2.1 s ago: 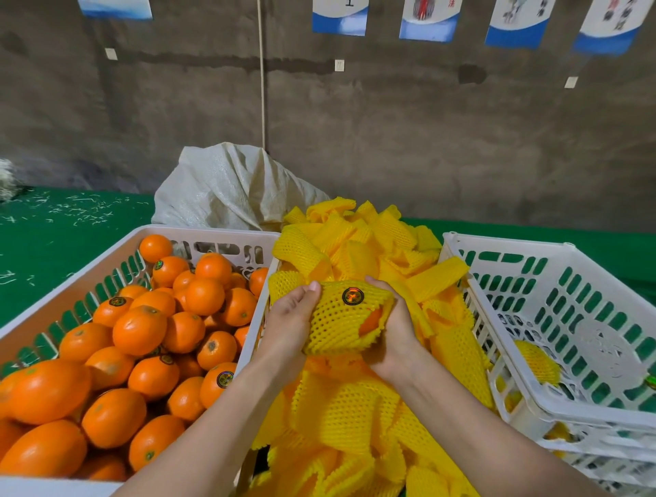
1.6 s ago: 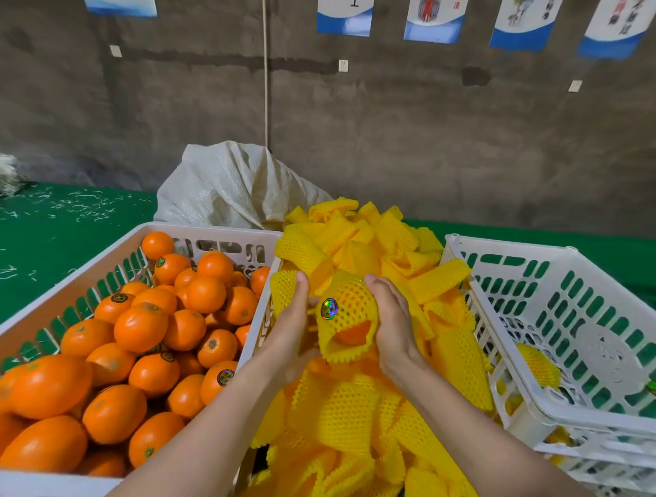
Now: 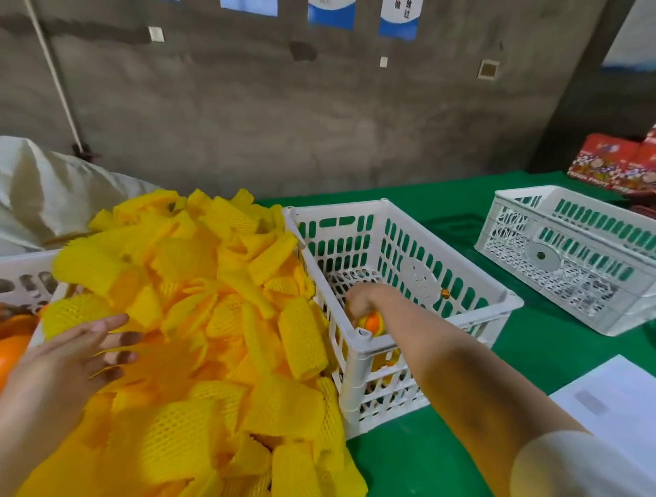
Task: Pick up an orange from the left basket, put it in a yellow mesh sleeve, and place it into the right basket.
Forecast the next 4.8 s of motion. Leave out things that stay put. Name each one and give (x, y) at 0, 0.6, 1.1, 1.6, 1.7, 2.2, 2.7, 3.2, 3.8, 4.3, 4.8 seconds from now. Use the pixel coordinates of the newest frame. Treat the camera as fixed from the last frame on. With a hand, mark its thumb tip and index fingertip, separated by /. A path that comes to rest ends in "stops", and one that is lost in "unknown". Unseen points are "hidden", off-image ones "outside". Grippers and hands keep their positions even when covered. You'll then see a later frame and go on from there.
orange: outside outside outside outside outside outside (95, 304) (84, 323) (96, 320) (98, 320) (99, 325)
yellow mesh sleeve: (76, 316) (76, 316) (76, 316) (76, 316) (76, 316) (111, 292) (192, 310) (156, 366) (134, 377) (139, 331) (115, 324)
left hand: (98, 324)/(126, 328) (107, 326)/(125, 320) outside outside outside outside (114, 290)/(125, 278) (94, 297)/(112, 288) (107, 306)/(116, 286) (109, 310)/(127, 283) (77, 306)/(115, 290)
right hand: (348, 325)/(351, 311) (316, 242)/(318, 226) (102, 310)/(115, 300) (99, 327)/(93, 313) (84, 352)/(88, 311) (143, 292)/(146, 268) (199, 309)/(205, 287) (152, 321)/(154, 329) (114, 321)/(93, 325) (150, 278)/(151, 276) (155, 272)/(139, 284)

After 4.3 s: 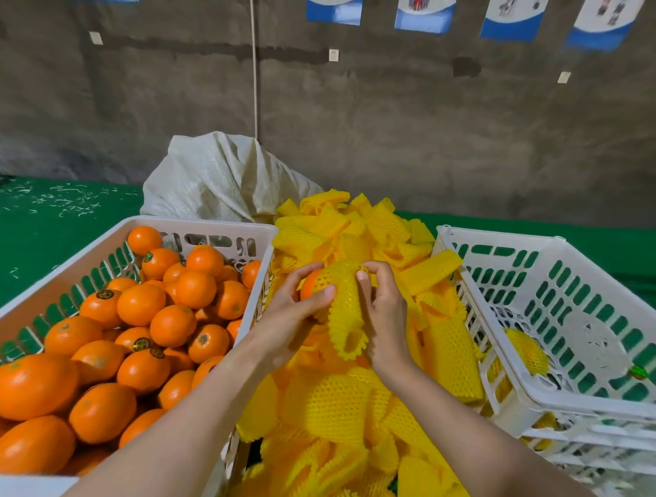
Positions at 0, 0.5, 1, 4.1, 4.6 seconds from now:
yellow mesh sleeve: (344, 307) (327, 296) (328, 301) hidden hidden
yellow mesh sleeve: (402, 297) (402, 297) (402, 297) (402, 297) (393, 276)
left hand: (340, 285)/(333, 265) (307, 274)/(332, 269) (296, 263)/(316, 296) (299, 290)/(313, 294) (303, 283)/(314, 287)
right hand: (359, 267)/(355, 265) (355, 262)/(348, 269) (345, 261)/(320, 269) (468, 297)/(470, 286) (381, 292)/(399, 269)

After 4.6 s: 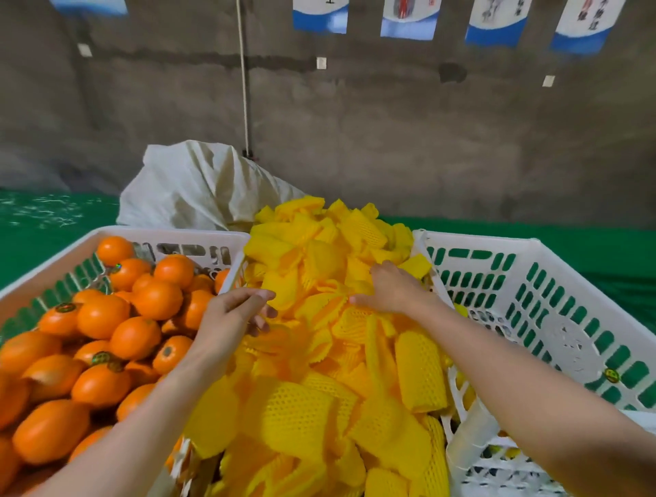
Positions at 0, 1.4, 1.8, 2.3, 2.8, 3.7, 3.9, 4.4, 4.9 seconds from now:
orange: (159, 299) (151, 298) (164, 279) (274, 284) (291, 302) (288, 305) (281, 304) (295, 309) (289, 310)
yellow mesh sleeve: (363, 283) (243, 293) (279, 313) (336, 331) (344, 338) (283, 320) (279, 310) (303, 308) (289, 314)
left hand: (263, 292)/(275, 296) (177, 287)/(151, 272) (183, 285)/(147, 263) (263, 269)/(293, 268) (291, 296)/(309, 293) (276, 289)/(282, 277) (264, 278)/(290, 280) (262, 276)/(281, 273) (262, 274)/(285, 277)
right hand: (350, 299)/(371, 275) (265, 259)/(261, 253) (282, 276)/(275, 268) (301, 296)/(300, 284) (315, 304)/(301, 295) (310, 292)/(310, 293) (308, 279)/(309, 280) (325, 283)/(296, 299) (310, 261)/(286, 277)

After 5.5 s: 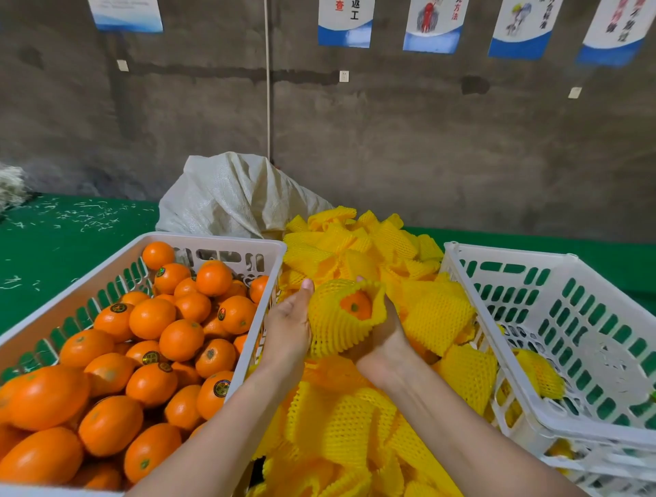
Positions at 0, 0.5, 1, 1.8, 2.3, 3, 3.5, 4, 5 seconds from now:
orange: (341, 315) (337, 315) (334, 326) (350, 317) (514, 297) hidden hidden hidden hidden
yellow mesh sleeve: (343, 317) (336, 316) (333, 325) (348, 312) (511, 295) hidden hidden hidden hidden
orange: (216, 395) (216, 395) (216, 395) (216, 395) (216, 395) (216, 395) (216, 395) (216, 395) (206, 325)
yellow mesh sleeve: hidden hidden hidden hidden hidden hidden (349, 283) (328, 306) (348, 343)
left hand: (309, 275)/(326, 292) (309, 278)/(342, 290) (332, 289)/(361, 310) (289, 287)/(316, 277) unknown
right hand: (356, 281)/(335, 286) (349, 276)/(339, 297) (351, 285)/(365, 301) (331, 341)/(342, 294) (495, 288)/(516, 277) (456, 252)/(456, 246) (365, 273)/(364, 267) (324, 282)/(335, 279) (353, 294)/(343, 288)

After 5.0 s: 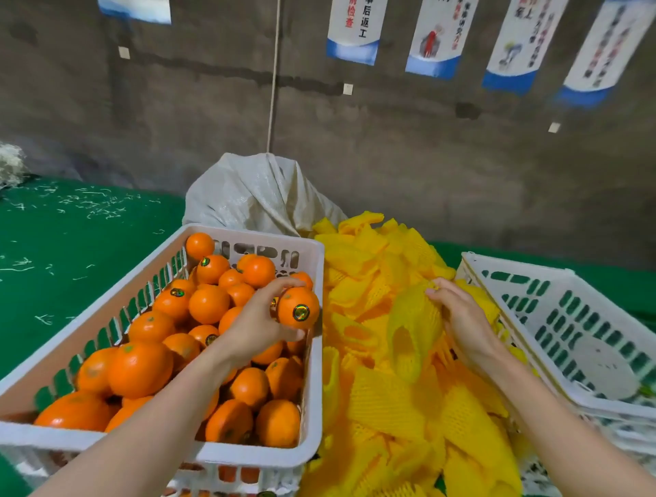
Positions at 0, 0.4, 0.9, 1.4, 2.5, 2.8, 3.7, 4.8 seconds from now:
orange: (297, 307) (357, 292) (425, 323) (455, 325) (449, 352) (450, 353) (456, 358) (495, 315)
yellow mesh sleeve: (414, 330) (404, 327) (436, 361) (452, 351) (430, 351) (433, 357) (431, 357) (453, 301)
left hand: (305, 334)/(307, 280) (371, 289)/(362, 261) (417, 294)/(436, 303) (460, 327)/(441, 296) (419, 313)/(430, 322) (414, 311)/(421, 351) (426, 318)/(449, 344) (365, 281)/(365, 295)
right hand: (421, 288)/(407, 283) (401, 280)/(402, 285) (433, 315)/(442, 319) (460, 307)/(459, 321) (455, 318)/(423, 328) (452, 321)/(420, 329) (467, 331)/(435, 327) (454, 330)/(462, 290)

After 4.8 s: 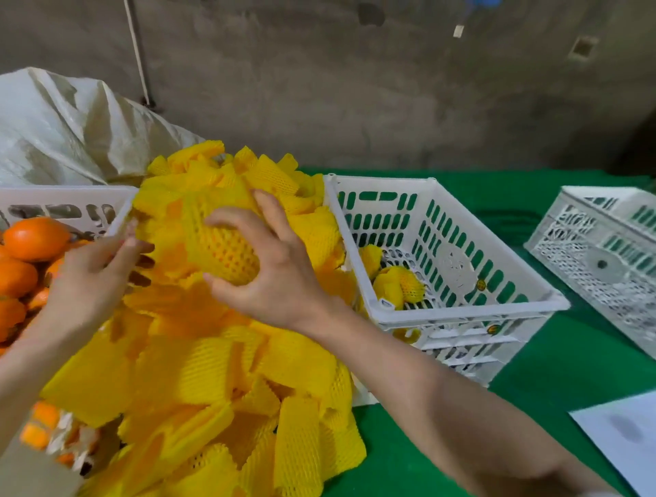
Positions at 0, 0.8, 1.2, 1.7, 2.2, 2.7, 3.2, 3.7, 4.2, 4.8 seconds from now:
yellow mesh sleeve: (222, 238) (361, 254) hidden hidden hidden hidden hidden hidden hidden hidden
orange: outside outside outside outside outside outside outside (136, 249) (158, 253) (144, 259)
yellow mesh sleeve: hidden (250, 264) (250, 264) (202, 277) (182, 253) (166, 262) (191, 281) (218, 287) (200, 331) (210, 283)
right hand: (209, 276)/(211, 221) (341, 233)/(355, 219) (304, 156)/(301, 149) (208, 293)/(202, 280) (212, 201)/(203, 211) (144, 217)/(146, 222) (168, 237)/(161, 241) (195, 234)/(179, 237) (171, 274)/(147, 274) (192, 232)/(188, 241)

